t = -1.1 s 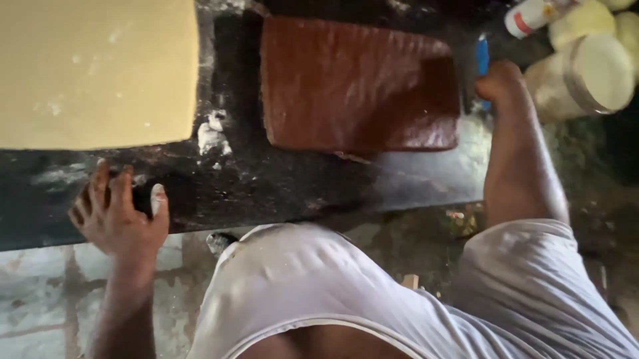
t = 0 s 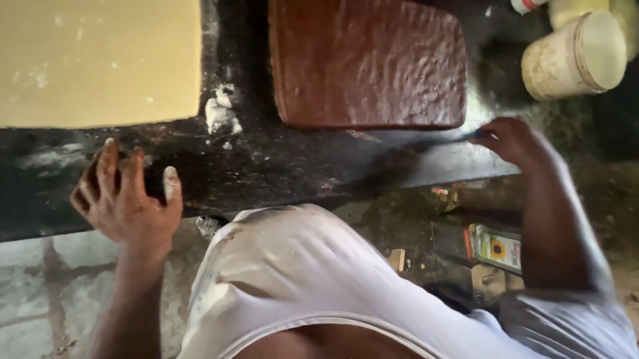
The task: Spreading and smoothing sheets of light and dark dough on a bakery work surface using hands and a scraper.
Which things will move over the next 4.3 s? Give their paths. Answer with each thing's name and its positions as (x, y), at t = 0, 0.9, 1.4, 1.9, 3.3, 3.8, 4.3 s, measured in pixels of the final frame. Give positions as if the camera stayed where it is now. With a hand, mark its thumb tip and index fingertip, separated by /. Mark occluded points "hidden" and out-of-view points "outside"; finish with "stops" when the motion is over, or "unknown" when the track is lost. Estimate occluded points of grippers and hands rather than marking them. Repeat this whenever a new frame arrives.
blue-handled dough scraper: (467, 138) (376, 132) (310, 155) (294, 128) (387, 156) (422, 143) (449, 139)
right hand: (479, 138)/(482, 133) (382, 146)/(385, 133) (324, 151)/(323, 143) (299, 140)/(303, 129) (397, 151)/(401, 144) (434, 142)/(442, 133) (463, 143)/(463, 132)

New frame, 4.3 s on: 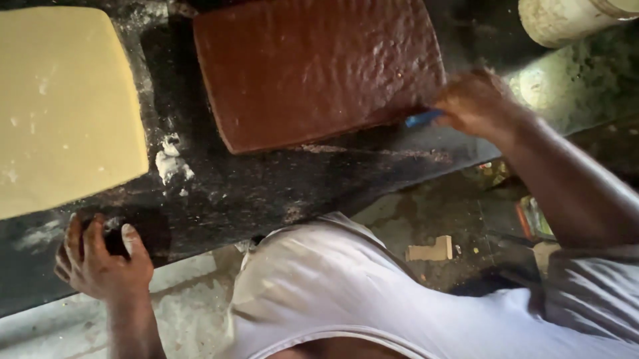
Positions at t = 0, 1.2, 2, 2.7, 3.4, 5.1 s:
blue-handled dough scraper: (423, 123) (411, 168) (383, 141) (441, 104) (475, 0) (176, 68)
left hand: (126, 231)/(106, 225) (127, 230)/(105, 220) (125, 234)/(103, 225) (127, 233)/(110, 225) (135, 238)/(120, 232) (142, 256)/(110, 255)
right hand: (439, 124)/(438, 112) (425, 158)/(420, 152) (379, 149)/(376, 140) (442, 114)/(446, 101) (469, 12)/(481, 12) (236, 32)/(210, 38)

